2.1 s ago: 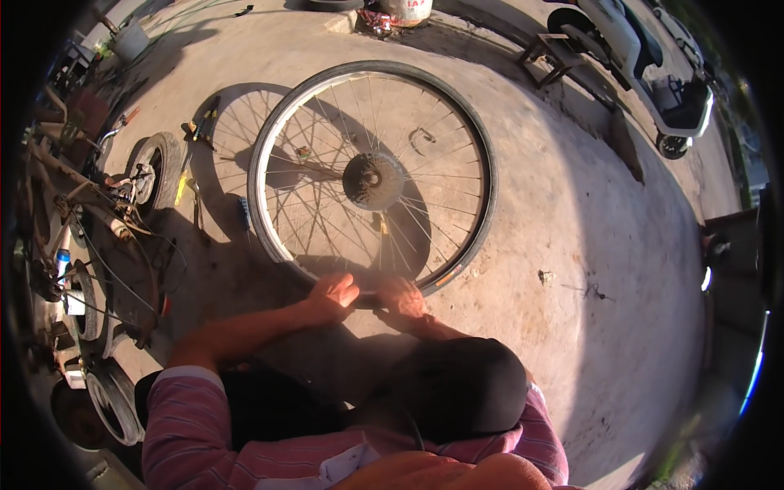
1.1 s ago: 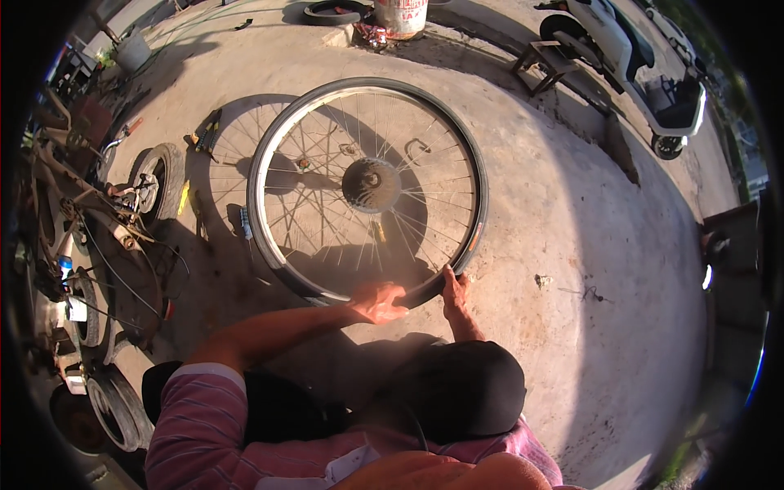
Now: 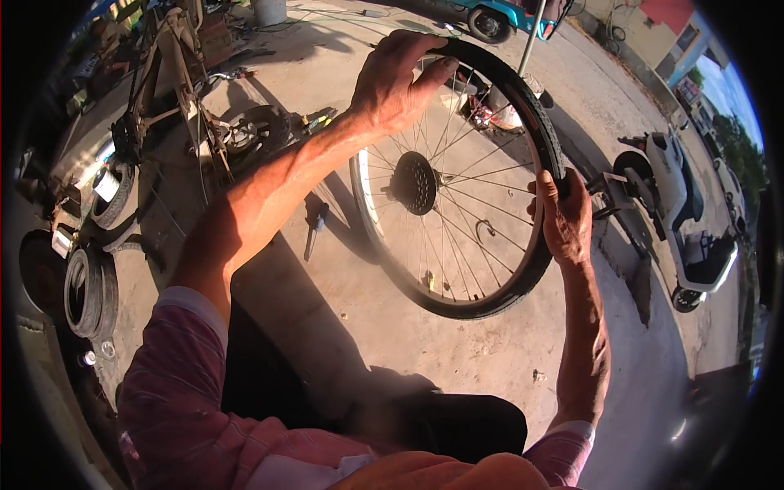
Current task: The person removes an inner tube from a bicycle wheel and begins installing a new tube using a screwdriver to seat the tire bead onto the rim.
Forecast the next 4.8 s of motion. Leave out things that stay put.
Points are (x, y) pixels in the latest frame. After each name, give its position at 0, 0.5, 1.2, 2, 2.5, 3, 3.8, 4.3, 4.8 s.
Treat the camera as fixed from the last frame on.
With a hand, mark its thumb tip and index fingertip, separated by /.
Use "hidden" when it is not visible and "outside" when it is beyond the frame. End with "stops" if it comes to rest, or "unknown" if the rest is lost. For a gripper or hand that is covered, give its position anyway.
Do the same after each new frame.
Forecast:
spoked bicycle wheel with black tire: (441, 180) (395, 174) (410, 171) (402, 166) (404, 168) (427, 178) (452, 180) (453, 193) (451, 186)
left hand: (455, 74)/(449, 48) (405, 27)/(393, 35) (432, 21)/(417, 16) (343, 26)/(342, 44) (357, 34)/(348, 53) (348, 49)/(349, 79) (380, 73)/(369, 64) (467, 94)/(464, 67) (437, 72)/(429, 50)
right hand: (542, 171)/(542, 182) (457, 81)/(495, 94) (468, 72)/(501, 86) (466, 74)/(495, 84) (501, 83)/(522, 96) (546, 113)/(555, 129) (591, 156)/(589, 176) (513, 118)/(542, 120) (504, 101)/(536, 105)

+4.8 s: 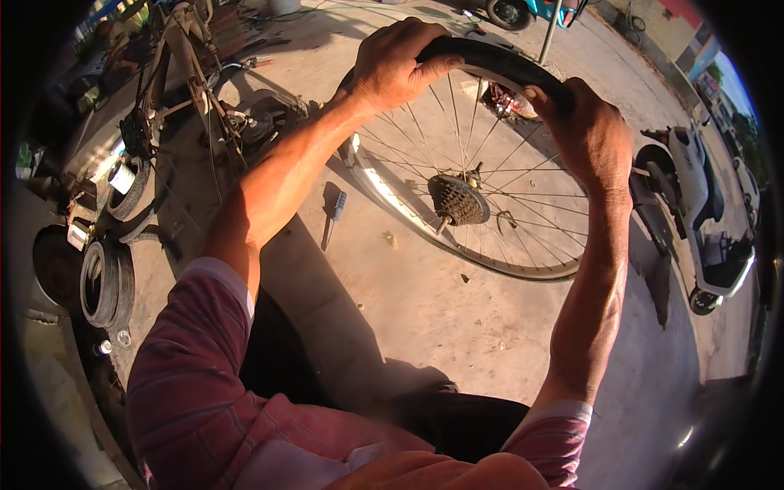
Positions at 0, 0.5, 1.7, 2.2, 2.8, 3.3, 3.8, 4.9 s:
spoked bicycle wheel with black tire: (470, 181) (475, 182) (452, 165) (446, 158) (462, 162) (467, 168) (455, 176) (466, 177)
left hand: (457, 62)/(447, 38) (413, 71)/(397, 50) (460, 54)/(440, 31) outside/(439, 2) (365, 49)/(367, 60) (438, 54)/(422, 24) (466, 90)/(457, 53) (427, 71)/(413, 43)
right hand: (527, 94)/(561, 99) (553, 96)/(582, 108) (527, 87)/(555, 93) (506, 92)/(543, 81) (553, 110)/(581, 110) (567, 118)/(603, 106) (538, 105)/(567, 122) (536, 99)/(568, 83)

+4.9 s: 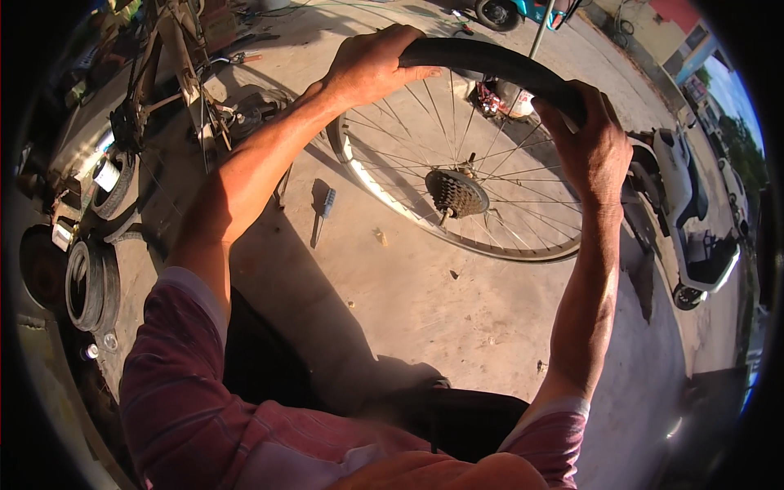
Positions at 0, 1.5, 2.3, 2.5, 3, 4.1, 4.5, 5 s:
spoked bicycle wheel with black tire: (467, 176) (480, 190) (485, 181) (492, 186) (500, 193) (507, 194) (500, 192) (489, 195)
left hand: (432, 71)/(419, 42) (493, 88)/(474, 66) (465, 69)/(450, 49) (492, 80)/(469, 63) (468, 93)/(468, 67) (471, 90)/(467, 58) (517, 95)/(522, 70) (517, 111)/(514, 84)
right hand: (539, 104)/(569, 90) (540, 104)/(562, 115) (553, 98)/(579, 108) (521, 91)/(552, 86) (540, 102)/(570, 101) (591, 123)/(614, 135) (555, 123)/(585, 111) (547, 114)/(578, 130)

